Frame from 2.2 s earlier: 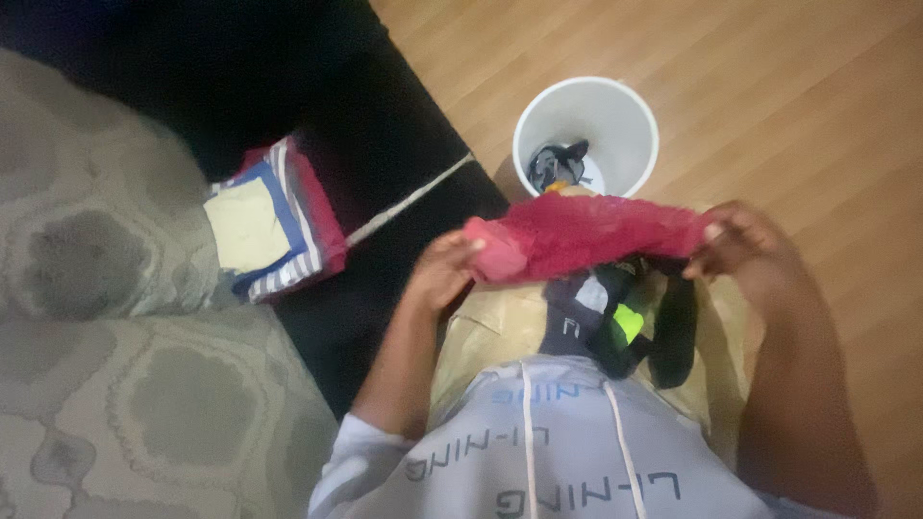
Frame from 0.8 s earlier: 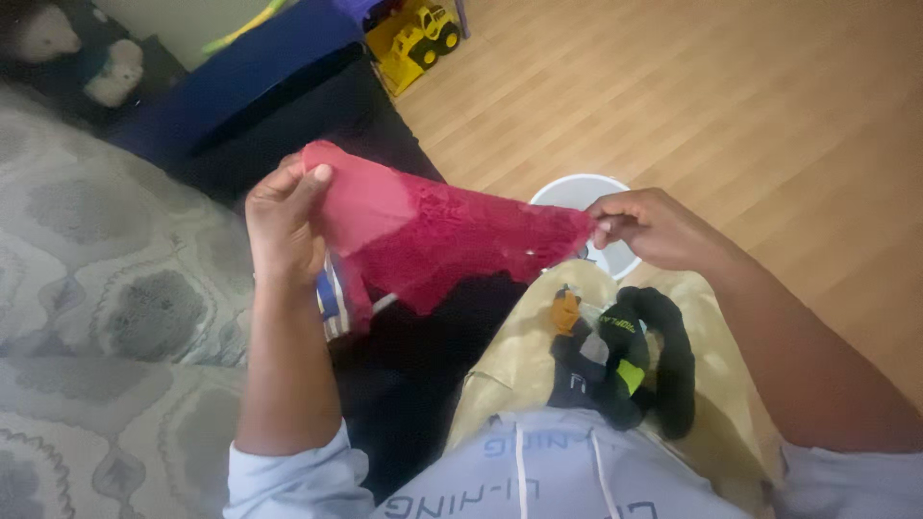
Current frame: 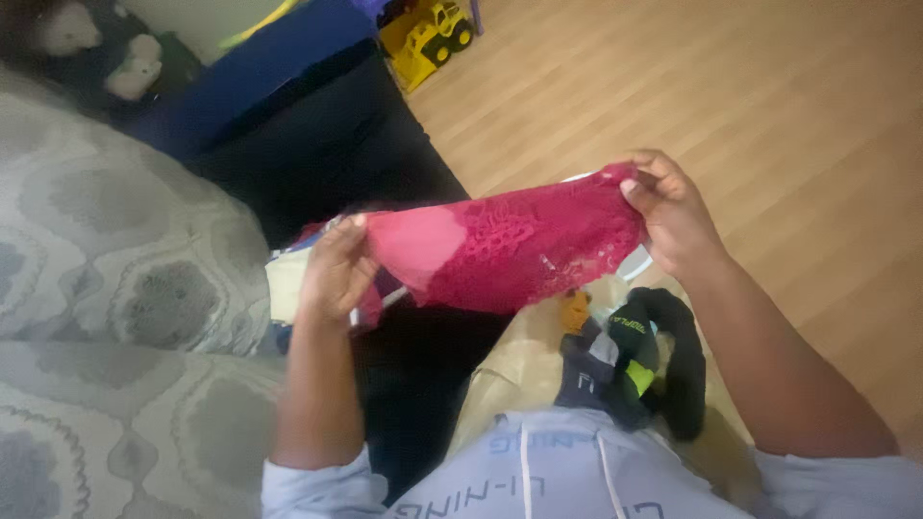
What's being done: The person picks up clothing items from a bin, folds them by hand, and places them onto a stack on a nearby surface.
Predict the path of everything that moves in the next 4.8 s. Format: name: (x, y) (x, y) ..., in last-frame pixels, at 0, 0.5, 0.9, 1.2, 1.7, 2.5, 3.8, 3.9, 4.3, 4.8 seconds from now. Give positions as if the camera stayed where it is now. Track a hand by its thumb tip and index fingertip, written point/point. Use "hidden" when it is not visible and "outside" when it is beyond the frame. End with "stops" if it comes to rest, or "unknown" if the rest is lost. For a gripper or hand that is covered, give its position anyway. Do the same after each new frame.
red lace underwear: (505, 248) (489, 258) (436, 188) (461, 245) (467, 267) (449, 252) (457, 269) (459, 268) (456, 282) (459, 287)
left hand: (361, 222)/(373, 221) (387, 252)/(360, 235) (335, 206)/(322, 183) (405, 297)/(405, 290) (433, 317)/(431, 308) (436, 290)/(447, 280) (453, 255)/(443, 243) (457, 254)/(452, 242) (475, 327)/(474, 301) (476, 326)/(473, 303)
right hand: (620, 191)/(619, 165) (584, 210)/(579, 189) (532, 152)/(527, 143) (550, 245)/(545, 243) (551, 280)/(551, 266) (457, 282)/(450, 264) (464, 348)/(451, 311) (463, 349)/(451, 310) (484, 344)/(487, 338) (497, 334)/(486, 305)

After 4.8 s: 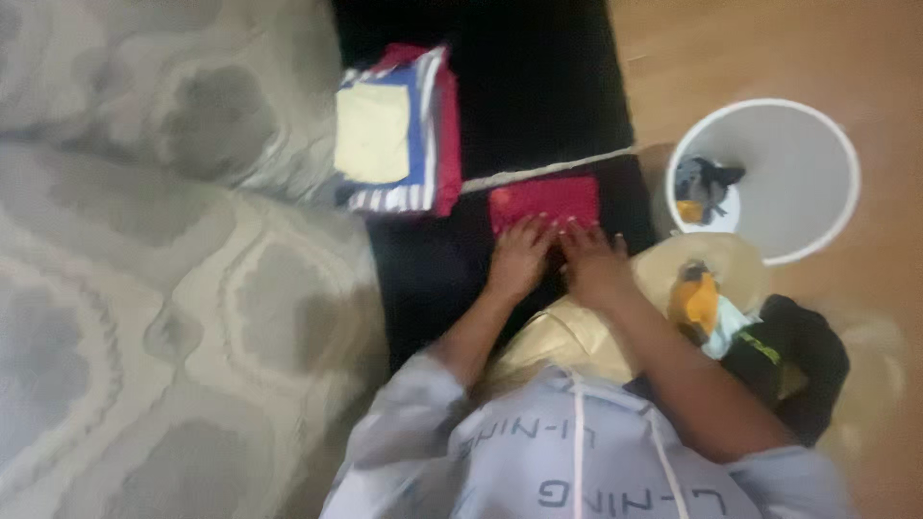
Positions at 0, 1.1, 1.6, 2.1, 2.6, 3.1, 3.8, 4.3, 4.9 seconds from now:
red lace underwear: (545, 202) (420, 273) (420, 258) (381, 241) (476, 263) (460, 265) stops
light blue underwear: (728, 326) (728, 326) (728, 326) (728, 326) (728, 326) (728, 326) (728, 326) (728, 326) (704, 322)
black and neon green sock: (757, 360) (757, 360) (757, 360) (757, 360) (757, 360) (757, 360) (739, 388) (844, 485) (722, 451)
gray and orange sock: (697, 303) (697, 303) (697, 303) (697, 303) (697, 303) (697, 303) (651, 352) (645, 306) (655, 330)
left hand: (543, 249)/(550, 223) (410, 299)/(414, 296) (406, 261)/(411, 257) (393, 258)/(368, 242) (483, 291)/(450, 251) (588, 289)/(580, 252) (694, 379)/(699, 363) (657, 351)/(661, 338) (664, 453)/(671, 418)
right hand: (567, 271)/(566, 232) (637, 244)/(641, 233) (640, 247)/(639, 237) (636, 250)/(633, 244) (620, 246)/(617, 232) outside (756, 452)/(755, 432) outside/(899, 512) (698, 368)/(711, 357)

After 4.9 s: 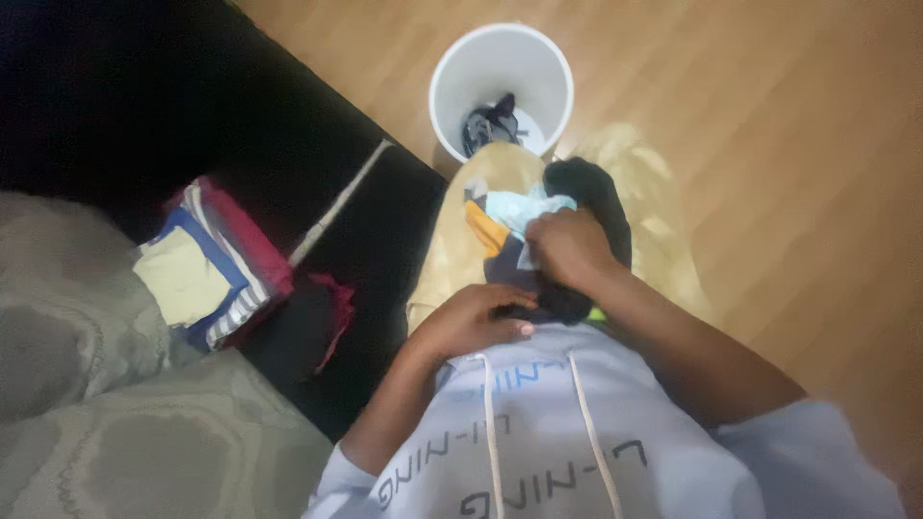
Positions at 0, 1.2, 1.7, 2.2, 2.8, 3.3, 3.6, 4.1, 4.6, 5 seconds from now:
light blue underwear: (522, 216) (448, 209) (394, 232) (370, 215) (378, 221) (380, 224) (375, 229) (372, 221) (375, 216) (363, 233)
left hand: (530, 336)/(531, 306) (389, 200)/(411, 180) (352, 253)/(351, 230) (362, 272)/(356, 261) (384, 263)/(381, 259) (389, 258)/(382, 260) (391, 263)/(368, 267) (381, 252)/(391, 258) (404, 248)/(393, 221) (378, 237)/(371, 227)
right hand: (538, 254)/(540, 239) (507, 151)/(472, 157) (414, 220)/(400, 196) (419, 211)/(428, 187) (420, 211)/(435, 227) (403, 243)/(384, 219) (398, 264)/(379, 229) (401, 258)/(385, 241) (429, 209)/(439, 195) (463, 163)/(460, 169)

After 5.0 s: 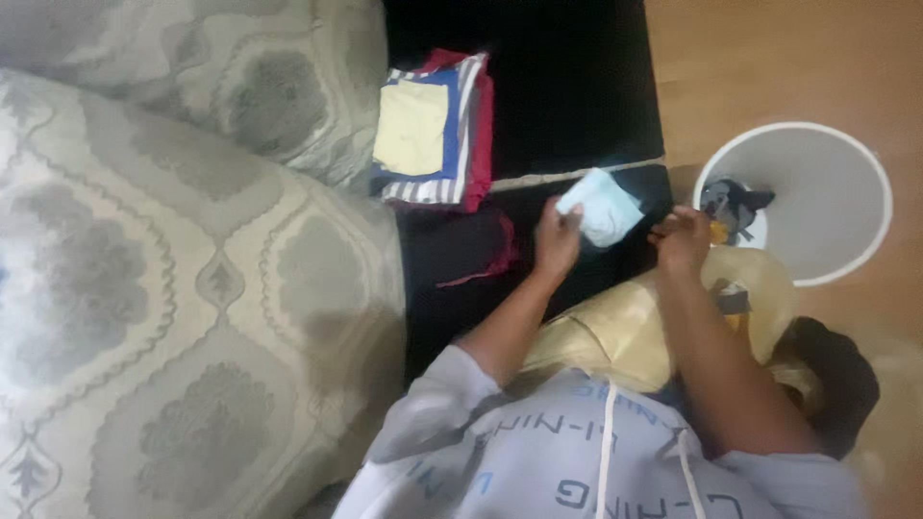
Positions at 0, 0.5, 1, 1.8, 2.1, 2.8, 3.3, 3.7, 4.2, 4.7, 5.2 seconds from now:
light blue underwear: (600, 208) (453, 247) (452, 247) (427, 224) stops
plain black sock: (836, 372) (836, 372) (836, 372) (805, 365) (788, 377) (752, 408) (871, 405) (871, 250) (834, 247) (806, 245) (782, 244)
black and neon green sock: hidden hidden hidden (740, 386) (734, 377) (670, 305) (637, 277) (699, 231) (735, 264) (698, 263) (703, 236)
gray and orange sock: (734, 310) (734, 310) (734, 310) (734, 310) (734, 310) (734, 310) (696, 259) (742, 194) (788, 229) (748, 235) (754, 210)
gray underwear with dark trim: (728, 205) (728, 205) (728, 205) (728, 205) (728, 205) (728, 205) (728, 205) (728, 205) (728, 205) (700, 193) (784, 162)
left hand: (577, 212)/(575, 199) (437, 267)/(447, 258) (485, 267)/(461, 246) (669, 311)/(675, 292) (711, 386)/(726, 357) (678, 310)/(696, 296) (658, 251)/(652, 234) (713, 191)/(713, 162) (719, 262)/(727, 245) (700, 260)/(693, 244) (707, 245)/(694, 221)
right hand: (687, 208)/(677, 211) (685, 213)/(672, 214) (659, 212)/(661, 210) (805, 381)/(838, 372) (831, 420)/(838, 396) (826, 456)/(810, 440) (886, 410)/(907, 403) (867, 276)/(892, 262) (756, 190)/(765, 176) (686, 199)/(712, 184) (780, 188)/(782, 183)

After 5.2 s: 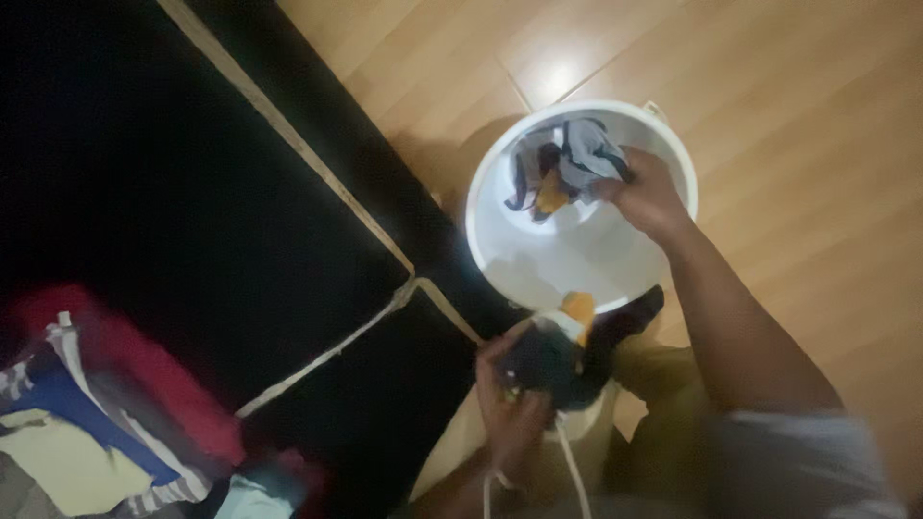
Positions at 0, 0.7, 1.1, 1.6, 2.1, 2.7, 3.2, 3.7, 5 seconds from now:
pale pink underwear with navy trim: hidden (525, 202) (524, 209) (625, 331) (667, 495) outside outside (411, 429) (407, 349)
black and neon green sock: (541, 363) hidden hidden (560, 382) outside outside outside outside hidden
gray and orange sock: (548, 198) (547, 218) (545, 225) (694, 355) (726, 475) outside outside hidden hidden
gray underwear with dark trim: (577, 159) (574, 360) (556, 351) (540, 335) (692, 408) (719, 431) stops
left hand: (550, 381)/(523, 343) (590, 404)/(576, 369) (570, 392)/(555, 366) (557, 383)/(550, 354) outside/(653, 480) outside outside (348, 442)/(335, 418) (372, 387)/(347, 377)
right hand: (590, 195)/(590, 176) (544, 207)/(553, 193) (541, 212)/(556, 201) (697, 353)/(699, 323) (736, 492)/(729, 475) outside outside (495, 463)/(465, 403) (475, 355)/(477, 345)

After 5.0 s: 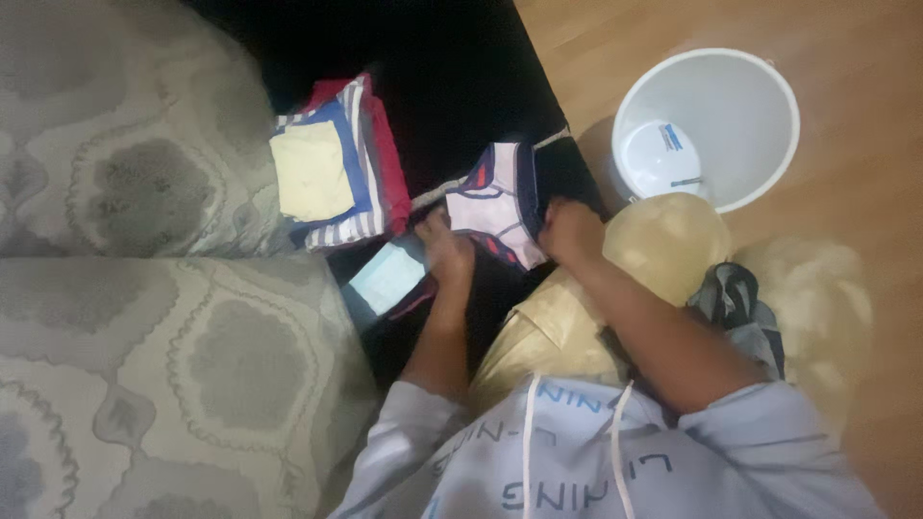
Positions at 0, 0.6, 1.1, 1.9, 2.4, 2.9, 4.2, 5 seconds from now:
left hand: (457, 231)/(444, 213) (508, 231)/(489, 196) (449, 195)/(457, 183) (459, 212)/(457, 198) (458, 207)/(463, 185) (465, 216)/(450, 208) (444, 215)/(452, 242) (467, 251)/(460, 242)
right hand: (548, 228)/(551, 223) (514, 202)/(518, 160) (506, 227)/(497, 205) (516, 227)/(504, 209) (507, 233)/(501, 210) (503, 230)/(499, 191) (544, 189)/(541, 180) (496, 204)/(515, 163)

